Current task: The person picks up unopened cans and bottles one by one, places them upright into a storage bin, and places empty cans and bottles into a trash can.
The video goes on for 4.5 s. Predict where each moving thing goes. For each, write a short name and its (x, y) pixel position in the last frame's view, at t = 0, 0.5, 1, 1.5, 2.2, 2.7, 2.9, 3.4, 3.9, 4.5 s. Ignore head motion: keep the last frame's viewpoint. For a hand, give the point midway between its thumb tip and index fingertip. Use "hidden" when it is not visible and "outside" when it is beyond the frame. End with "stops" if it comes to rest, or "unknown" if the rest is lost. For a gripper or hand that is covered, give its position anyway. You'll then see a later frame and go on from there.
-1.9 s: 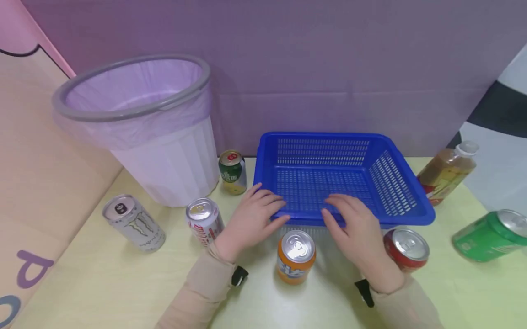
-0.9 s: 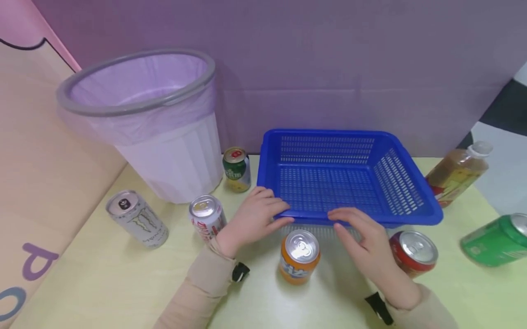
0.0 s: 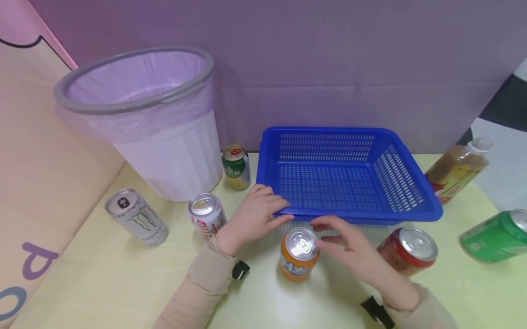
orange Fanta can: (299, 255) (299, 254) (299, 254) (300, 252) (300, 252) (300, 252) (300, 252) (301, 253) (302, 254) (311, 248)
right hand: (313, 232) (298, 249) (297, 251) (295, 251) (293, 250) (293, 250) (293, 250) (294, 250) (295, 252) (304, 246)

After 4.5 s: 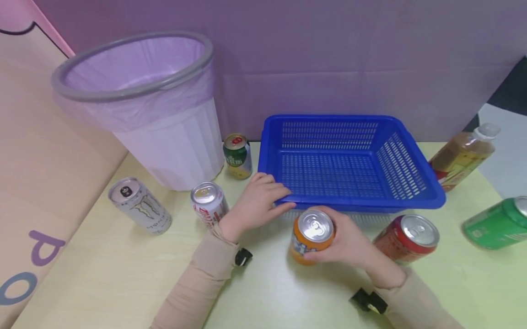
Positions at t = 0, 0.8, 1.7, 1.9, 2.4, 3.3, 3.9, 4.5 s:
orange Fanta can: (312, 237) (323, 231) (336, 222) (340, 216) (357, 201) (389, 151) (390, 142) (387, 130)
right hand: (305, 235) (317, 228) (328, 221) (331, 215) (348, 200) (382, 145) (384, 131) (382, 117)

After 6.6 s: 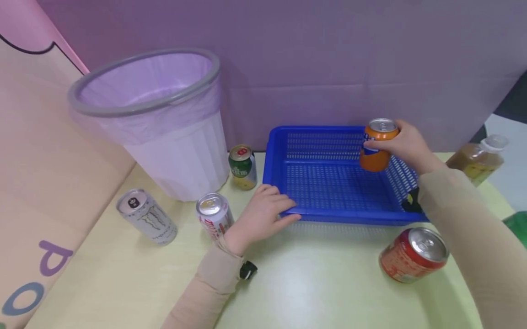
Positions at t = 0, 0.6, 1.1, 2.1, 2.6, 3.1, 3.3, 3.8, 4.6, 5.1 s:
orange Fanta can: (379, 144) (377, 154) (376, 158) (373, 162) stops
right hand: (376, 133) (373, 143) (373, 148) (370, 156) (372, 157) (373, 155) (373, 155) (372, 155) (372, 156) (377, 146)

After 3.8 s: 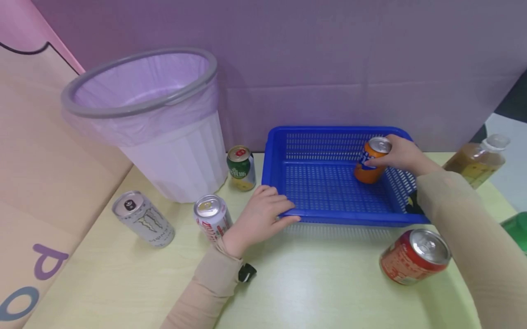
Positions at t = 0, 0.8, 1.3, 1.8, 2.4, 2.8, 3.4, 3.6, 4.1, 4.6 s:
right hand: (373, 155) (373, 156) (378, 146) (392, 136) (405, 136) (412, 160) (427, 186) (425, 193) (426, 205) (425, 215)

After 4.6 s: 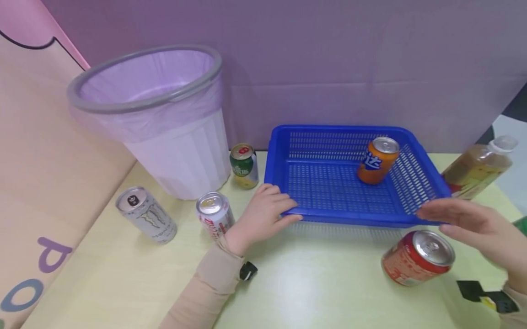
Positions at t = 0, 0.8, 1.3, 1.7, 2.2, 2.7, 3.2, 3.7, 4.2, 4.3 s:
red cola can: (417, 258) (417, 258) (415, 258) (413, 259) (412, 259) (410, 260) (409, 260) stops
right hand: (428, 216) (416, 247) (408, 255) (408, 256) (409, 253) (406, 255) (405, 259) stops

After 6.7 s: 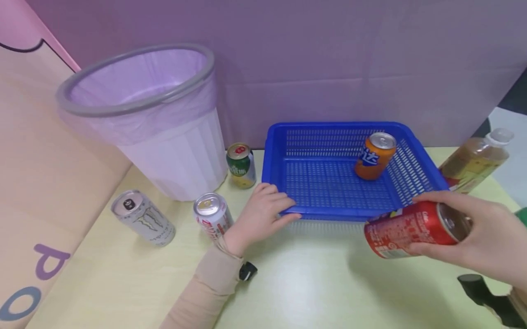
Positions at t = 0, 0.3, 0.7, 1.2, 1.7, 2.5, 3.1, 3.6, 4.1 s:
red cola can: (416, 229) (420, 220) (420, 203) (403, 174) (393, 180) (388, 184) (386, 186) (388, 183) (391, 183)
right hand: (413, 223) (417, 211) (419, 192) (403, 169) (394, 175) (389, 179) stops

